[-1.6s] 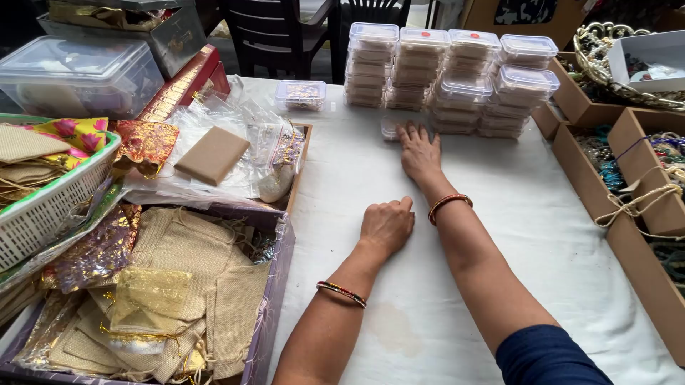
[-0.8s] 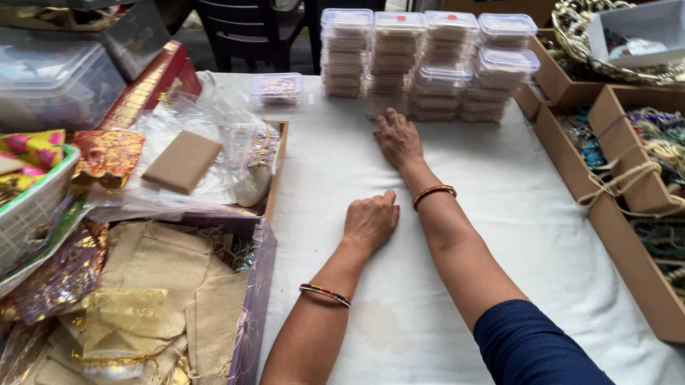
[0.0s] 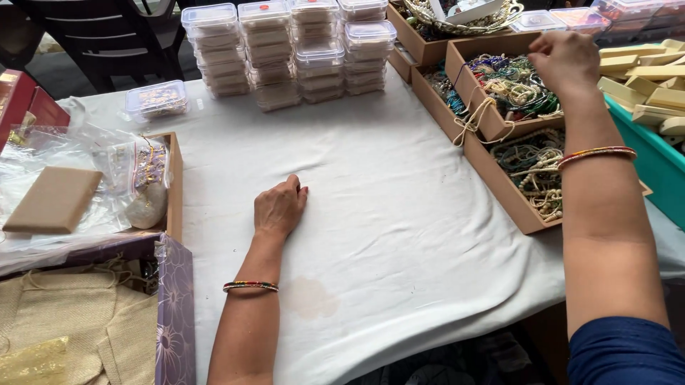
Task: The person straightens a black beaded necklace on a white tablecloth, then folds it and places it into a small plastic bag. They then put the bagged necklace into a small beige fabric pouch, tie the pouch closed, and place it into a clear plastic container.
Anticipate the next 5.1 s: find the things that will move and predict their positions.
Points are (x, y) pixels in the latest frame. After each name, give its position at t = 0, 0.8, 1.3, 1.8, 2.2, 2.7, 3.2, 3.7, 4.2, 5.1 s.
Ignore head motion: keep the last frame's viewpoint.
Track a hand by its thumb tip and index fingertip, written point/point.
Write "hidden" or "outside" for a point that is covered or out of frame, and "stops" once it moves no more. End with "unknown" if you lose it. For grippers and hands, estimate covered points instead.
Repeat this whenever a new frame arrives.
black beaded necklace with pendant: hidden hidden (310, 184) (318, 180) (313, 181) (325, 166) (324, 165) (320, 167) (316, 173) (322, 169)
left hand: (305, 188)/(296, 194) (304, 187)/(294, 194) (264, 169)/(258, 156) (259, 180)/(266, 183) (307, 180)/(295, 153) (255, 184)/(251, 182) (255, 184)/(245, 186) (246, 178)/(240, 182) (247, 194)/(247, 191) (260, 183)/(251, 175)

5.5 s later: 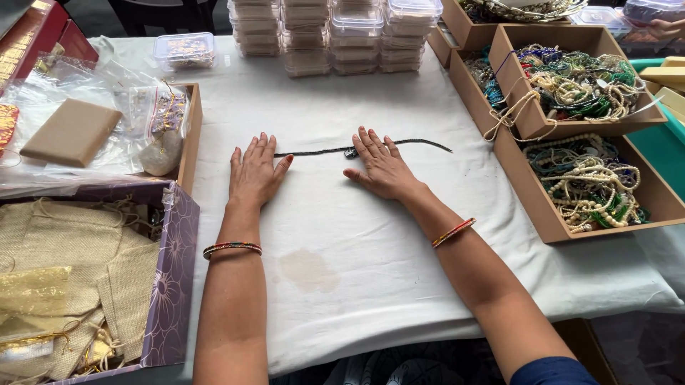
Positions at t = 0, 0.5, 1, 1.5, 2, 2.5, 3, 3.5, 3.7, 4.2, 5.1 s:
black beaded necklace with pendant: (349, 151) (354, 148) (342, 147) (351, 156) (328, 166) (323, 161) (327, 157) (335, 159) (340, 153) (326, 163) (332, 159)
left hand: (292, 158)/(274, 138) (269, 154)/(267, 155) (280, 129)/(283, 129) (346, 155)/(354, 156) (312, 147)/(308, 142) (296, 149)/(295, 150) (310, 142)/(310, 142) (316, 150)/(315, 149) (314, 149)/(314, 149) (313, 163)/(312, 160) (323, 167)/(314, 142)
right hand: (349, 171)/(357, 132) (420, 139)/(421, 140) (393, 138)/(399, 119) (376, 122)/(375, 116) (365, 175)/(364, 169) (355, 163)/(357, 133) (349, 160)/(373, 128) (357, 158)/(351, 155) (366, 151)/(371, 154) (334, 186)/(335, 147) (341, 176)/(346, 143)

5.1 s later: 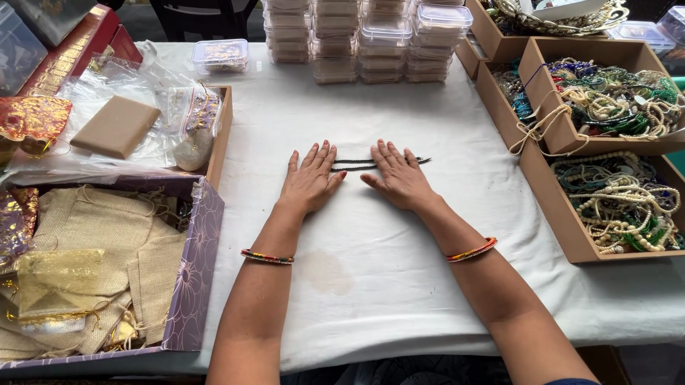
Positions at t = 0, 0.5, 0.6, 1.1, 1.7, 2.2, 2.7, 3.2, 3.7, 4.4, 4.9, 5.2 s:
black beaded necklace with pendant: (353, 165) (351, 165) (355, 165) (373, 160) (381, 160) (384, 165) (385, 164) (378, 165) (404, 164) (407, 158) (367, 166) (374, 163)
left hand: (344, 172)/(336, 147) (334, 167)/(332, 157) (334, 168)/(332, 160) (338, 168)/(339, 157) (330, 167)/(333, 166) (336, 172)/(334, 168) (333, 168)/(338, 162) (337, 170)/(343, 147) (345, 173)/(351, 165) (342, 174)/(343, 172) stops
right hand: (361, 182)/(368, 150) (366, 181)/(368, 147) (366, 179)/(373, 150) (419, 149)/(417, 144) (440, 144)/(435, 140) (434, 156)/(433, 157) (434, 160)/(434, 157) (409, 157)/(411, 151) (355, 193)/(358, 154) (356, 188)/(361, 154) (367, 183)/(371, 150) (379, 171)/(392, 145)

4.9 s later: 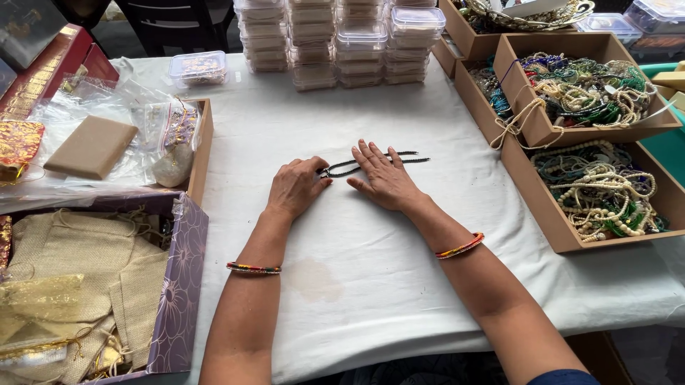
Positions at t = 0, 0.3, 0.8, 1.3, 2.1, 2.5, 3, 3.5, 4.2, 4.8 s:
black beaded necklace with pendant: (349, 167) (356, 163) (385, 157) (371, 164) (350, 175) (350, 160) (341, 164) (341, 157) (341, 164) (333, 150)
left hand: (329, 182)/(324, 170) (327, 178)/(327, 175) (329, 178)/(326, 178) (326, 179)/(325, 176) (338, 178)/(337, 169) (341, 155)/(344, 159) (343, 160)/(342, 162) (335, 151)/(345, 155) (351, 164)/(349, 167) (321, 144)/(322, 143)
right hand: (349, 183)/(353, 150) (361, 171)/(373, 144) (340, 189)/(343, 152) (409, 145)/(423, 121) (346, 185)/(340, 167) (353, 161)/(357, 159) (345, 175)/(345, 170) (350, 166)/(351, 159) (344, 169)/(355, 152) (360, 153)/(359, 150)

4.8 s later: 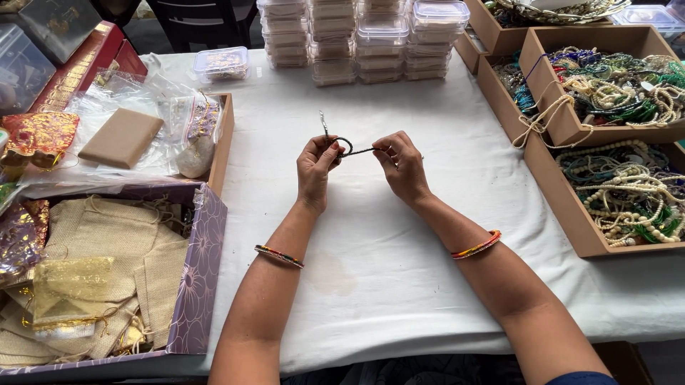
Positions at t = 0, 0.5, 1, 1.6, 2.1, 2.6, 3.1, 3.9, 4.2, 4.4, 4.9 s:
black beaded necklace with pendant: (347, 149) (393, 153) (391, 162) (357, 163) (349, 156) (358, 163) (347, 155) (363, 167) (352, 154) (357, 149) (361, 159)
left hand: (336, 143)/(336, 142) (333, 151)/(332, 145) (362, 164)/(360, 163) (352, 153)/(354, 146) (340, 143)/(351, 138) (356, 159)/(367, 166) (351, 156)/(350, 155) (362, 158)/(369, 173) (344, 147)/(358, 153) (359, 155)/(367, 150) (361, 170)/(361, 160)
right hand: (374, 152)/(374, 148) (405, 139)/(407, 120) (367, 159)/(364, 150) (358, 172)/(358, 171) (361, 177)/(361, 170) (370, 154)/(375, 153) (357, 178)/(357, 174) (371, 158)/(380, 157) (366, 168)/(368, 164) (365, 174)/(364, 166) (367, 168)/(372, 165)

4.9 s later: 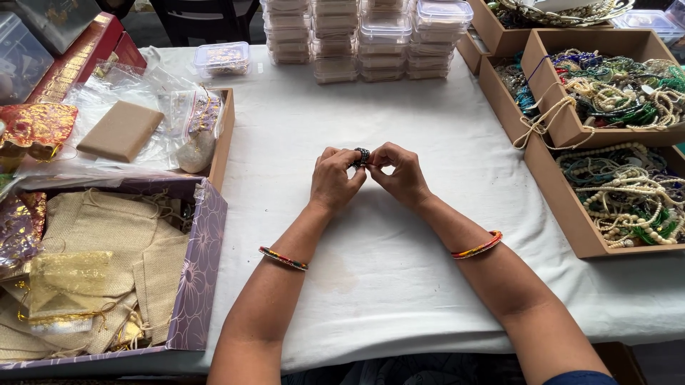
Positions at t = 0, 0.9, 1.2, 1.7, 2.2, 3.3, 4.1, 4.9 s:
black beaded necklace with pendant: (362, 157) (359, 154) (349, 154) (353, 156) (353, 158) (389, 147) (372, 152) (368, 157)
left hand: (361, 168)/(362, 158) (362, 162)/(364, 159) (355, 162)/(357, 159) (361, 165)/(363, 163) (351, 162)/(354, 162) (317, 141)/(321, 146) (355, 161)/(353, 158) (361, 153)/(372, 161)
right hand: (367, 166)/(373, 164) (370, 170)/(371, 149) (365, 166)/(365, 162) (362, 164)/(358, 154) (356, 178)/(352, 161) (458, 131)/(455, 127) (370, 154)/(372, 151) (374, 154)/(370, 162)

